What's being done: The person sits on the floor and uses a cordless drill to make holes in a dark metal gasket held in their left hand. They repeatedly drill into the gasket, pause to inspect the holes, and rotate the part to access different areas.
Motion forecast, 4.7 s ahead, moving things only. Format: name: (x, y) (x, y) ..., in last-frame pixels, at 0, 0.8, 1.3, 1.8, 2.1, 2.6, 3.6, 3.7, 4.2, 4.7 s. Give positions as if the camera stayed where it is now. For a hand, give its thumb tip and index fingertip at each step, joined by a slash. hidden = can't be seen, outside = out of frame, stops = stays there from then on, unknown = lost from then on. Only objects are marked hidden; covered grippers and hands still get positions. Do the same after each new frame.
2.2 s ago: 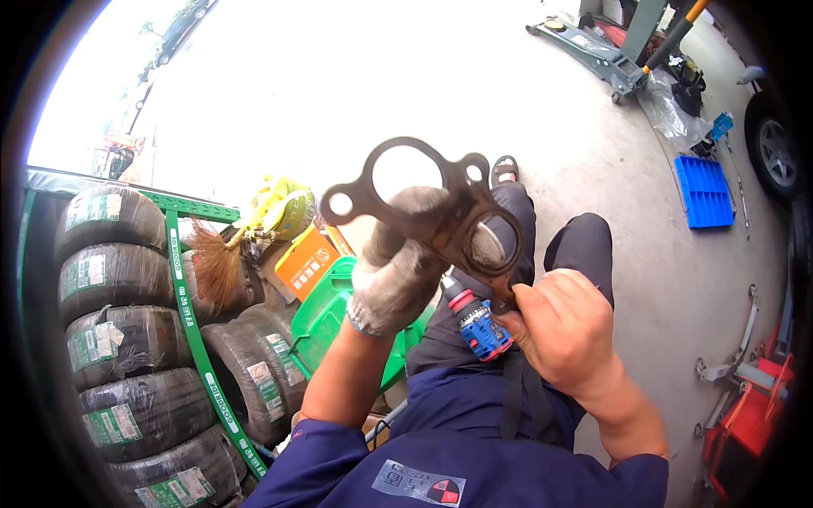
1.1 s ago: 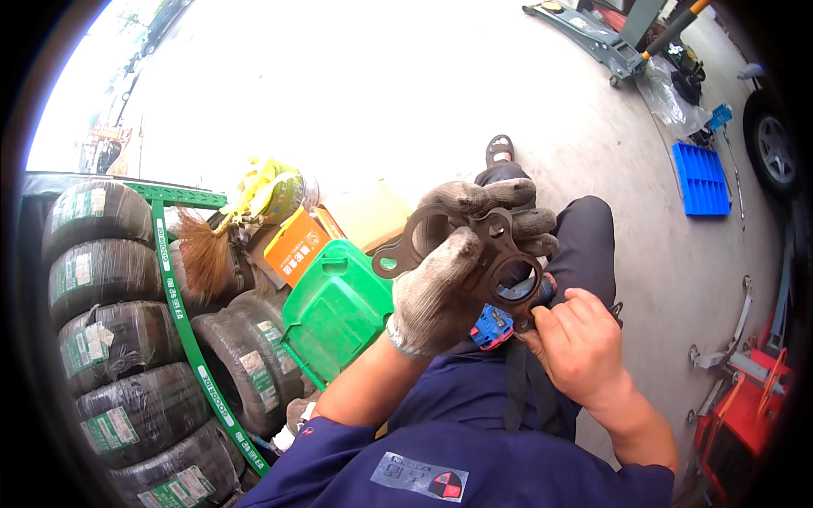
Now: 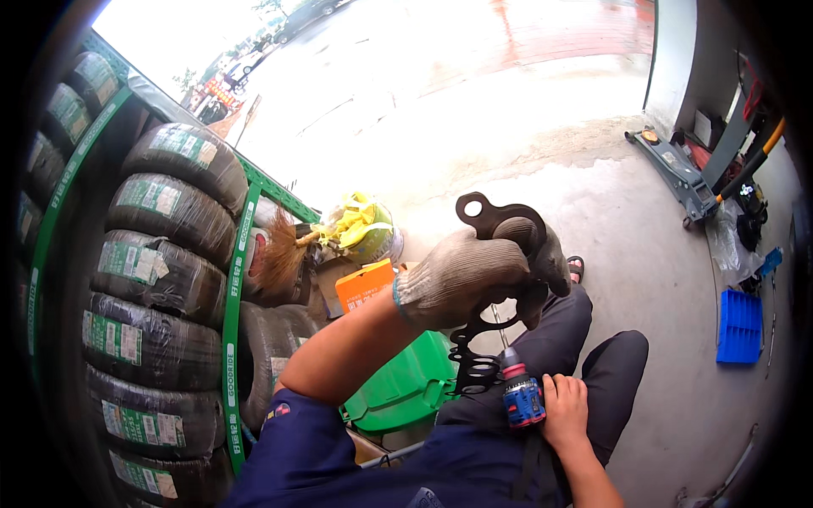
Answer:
dark metal gasket: (489, 320) (474, 336) (499, 339) (487, 340) (476, 338) (516, 348) (486, 328) (488, 324) (499, 316) (507, 315)
blue and red cordless drill: (522, 396) (641, 414) (606, 440) (551, 440) (546, 432) (546, 423) (560, 363) (559, 364) stops
left hand: (517, 294)/(523, 275) (530, 309)/(522, 308) (549, 324)/(555, 320) (547, 303)/(553, 310) (534, 316)/(539, 324) (555, 335)/(550, 334) (540, 303)/(533, 316) (539, 307)/(535, 317) (540, 310)/(538, 316) (552, 306)/(535, 313)
right hand: (545, 404)/(550, 380) (602, 442)/(616, 409) (573, 451)/(589, 428) (542, 446)/(571, 406) (527, 445)/(564, 402) (518, 450)/(558, 408) (547, 386)/(568, 354) (546, 386)/(567, 355) (555, 383)/(573, 352) (555, 383)/(572, 353)

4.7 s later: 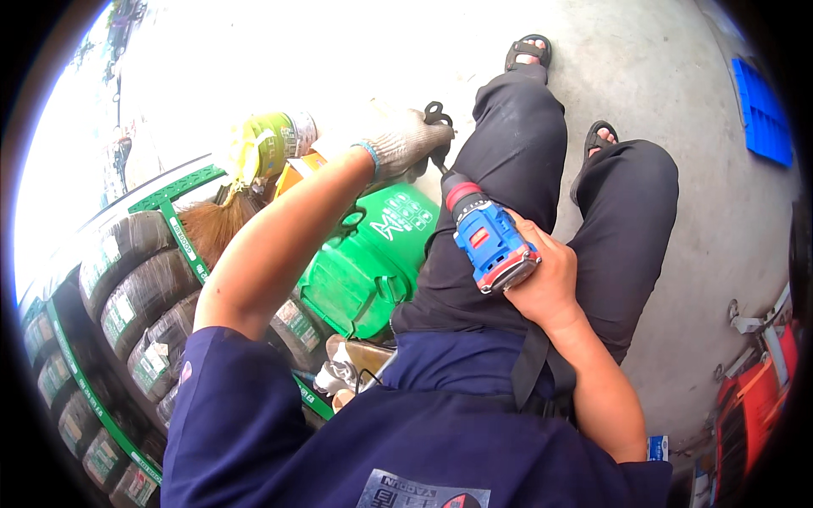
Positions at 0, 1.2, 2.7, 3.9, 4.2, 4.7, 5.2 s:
dark metal gasket: (387, 182) (386, 173) (464, 137) (458, 151) (445, 151) (381, 198) (381, 192)
blue and red cordless drill: (489, 239) (488, 237) (483, 240) (471, 248) (470, 252) (466, 258) (466, 257)
left hand: (452, 132)/(435, 151) (455, 144)/(437, 157) (453, 156)/(439, 168) (442, 168)/(424, 184) (436, 168)/(417, 176) (439, 177)/(427, 193) (436, 170)/(425, 184)
right hand: (495, 258)/(503, 209) (494, 256)/(500, 207) (494, 253)/(498, 217) (487, 257)/(484, 226) stops

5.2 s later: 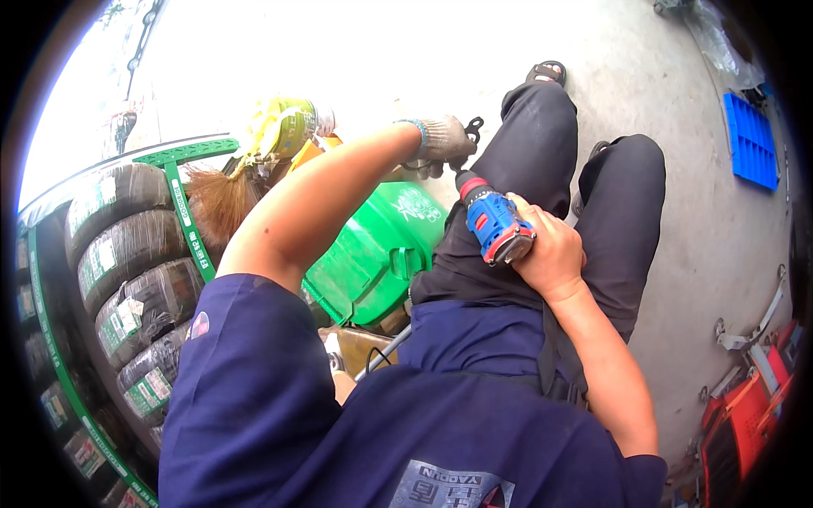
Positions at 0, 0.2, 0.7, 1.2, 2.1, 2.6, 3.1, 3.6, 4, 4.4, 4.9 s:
dark metal gasket: (413, 168) (395, 175) (395, 184) (390, 184) (363, 136) (344, 133) (532, 179) (511, 176) (523, 170) (529, 147) (530, 134)
blue and red cordless drill: (495, 222) (495, 223) (492, 223) (502, 222) (628, 340) (612, 361) (587, 345) (569, 354) (583, 362) (582, 364) (589, 356)
left hand: (467, 153)/(453, 167) (463, 149)/(453, 165) (463, 145)/(454, 163) (465, 142)/(454, 152) outside/(440, 32) outside (539, 60)/(583, 90) (498, 66)/(563, 84) (520, 71)/(560, 89) (513, 59)/(564, 76) (505, 32)/(557, 59)
right hand: (512, 232)/(514, 195) (513, 233)/(513, 195) (512, 231)/(513, 195) (516, 234)/(520, 198) (566, 332)/(585, 295) (577, 331)/(583, 299) (581, 330)/(557, 303) (500, 345)/(513, 324) (511, 356)/(538, 318) (500, 365)/(523, 324) (509, 354)/(526, 322)

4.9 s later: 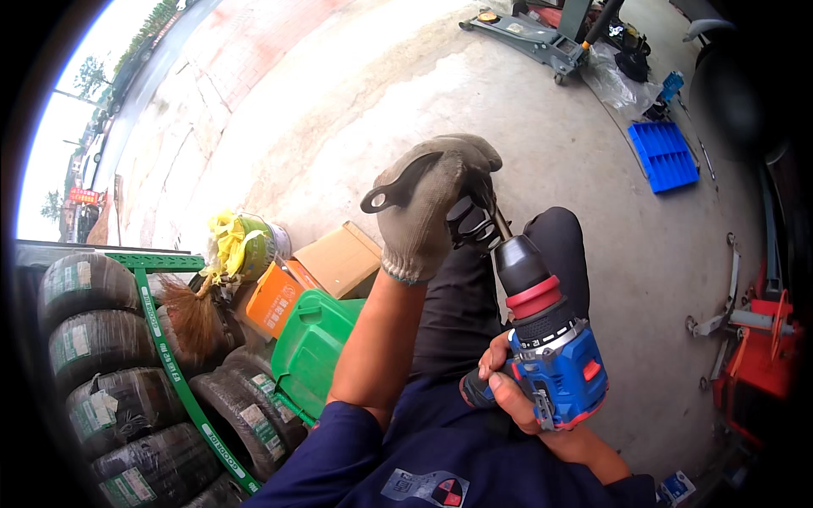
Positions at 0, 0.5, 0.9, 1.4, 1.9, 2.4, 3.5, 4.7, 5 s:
dark metal gasket: (464, 216) (461, 216) (479, 221) (495, 218) (463, 202) (446, 228) (468, 246) (467, 262) (457, 254)
blue and red cordless drill: (554, 358) (554, 363) (556, 343) (567, 349) (574, 355) (635, 337) (601, 313) (655, 322) (643, 382)
left hand: (442, 156)/(473, 164) (430, 151)/(467, 153) (477, 179)/(493, 185) (492, 170)/(507, 171) (444, 133)/(470, 140) (379, 114)/(427, 122) (432, 130)/(488, 134) (458, 163)/(486, 175) (429, 141)/(477, 159)
right hand: (491, 382)/(496, 351) (489, 387)/(496, 355) (492, 373)/(501, 341) (505, 376)/(515, 337) (531, 369)/(532, 332) (588, 361)/(609, 284) (573, 335)/(573, 292) (619, 347)/(628, 286) (582, 400)/(584, 360)

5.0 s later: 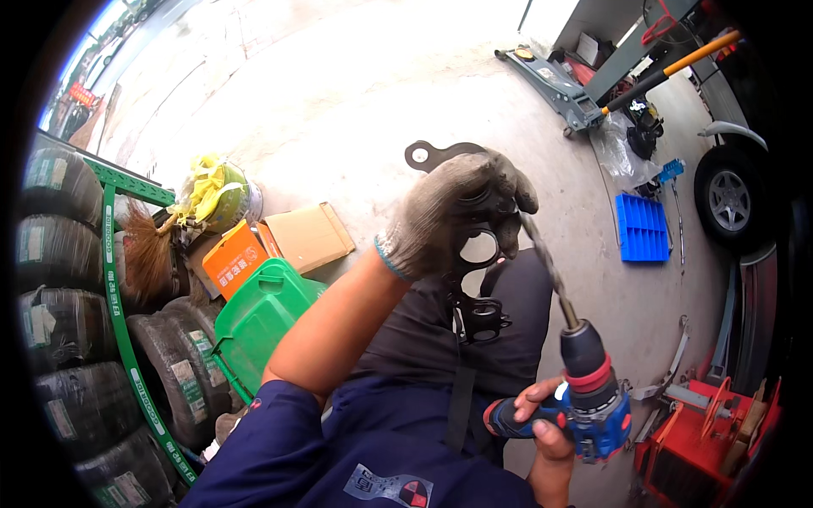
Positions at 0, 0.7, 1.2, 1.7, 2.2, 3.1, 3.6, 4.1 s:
dark metal gasket: (465, 264) (476, 255) (524, 254) (495, 192) (491, 275) (479, 292) stops
blue and red cordless drill: (593, 417) (538, 418) (540, 417) (548, 288) (540, 299) (522, 323) (527, 327) (526, 330)
left hand: (476, 155)/(507, 186) (512, 194)/(524, 209) (543, 215)/(543, 227) (504, 128)/(520, 142) (518, 237)/(520, 250) (513, 265)/(498, 276) (517, 275)/(518, 279) (520, 282)/(512, 285)
right hand: (536, 423)/(542, 388) (494, 412)/(502, 397) (471, 413)/(489, 393) (495, 303)/(505, 282) (510, 313)/(517, 293) (491, 337)/(495, 327) (496, 339)/(500, 328) (494, 340)/(499, 332)

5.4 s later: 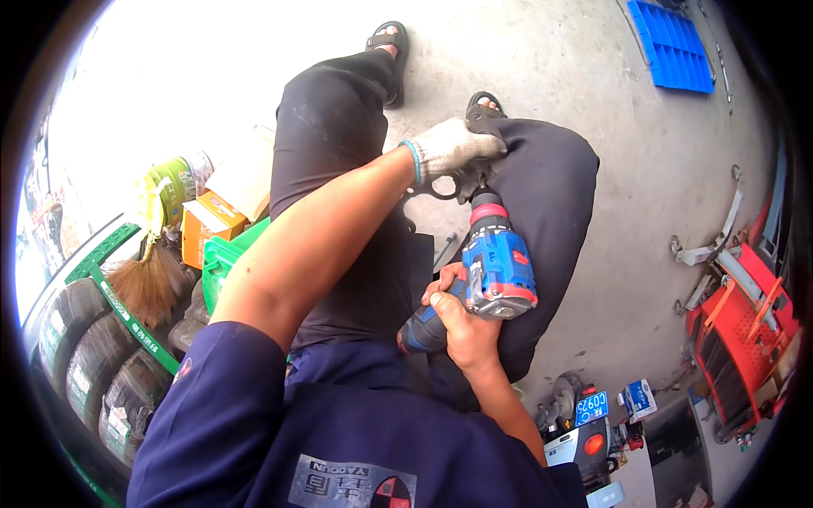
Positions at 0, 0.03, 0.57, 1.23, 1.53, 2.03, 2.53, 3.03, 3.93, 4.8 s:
dark metal gasket: (434, 193) (433, 194) (430, 188) (436, 201) (424, 201) (419, 197) (431, 195) (436, 187) (389, 127) (101, 441)
blue and red cordless drill: (495, 264) (495, 265) (495, 268) (494, 264) (493, 268) (495, 268) (494, 278) (498, 279) (557, 394) (428, 343)
left hand: (502, 149)/(497, 161) (502, 149)/(498, 161) (502, 143)/(498, 159) (503, 173)/(493, 174) (489, 172)/(477, 176) (485, 161)/(477, 167) (501, 157)/(498, 164) (511, 145)/(505, 156) outside/(440, 32) unknown
right hand: (435, 296)/(450, 274) (435, 295)/(451, 273) (433, 299)/(449, 279) (436, 295)/(450, 271) (436, 297)/(449, 278) (437, 296)/(452, 277) (429, 308)/(445, 289) (431, 308)/(449, 280) (469, 384)/(494, 330) (473, 368)/(456, 324)

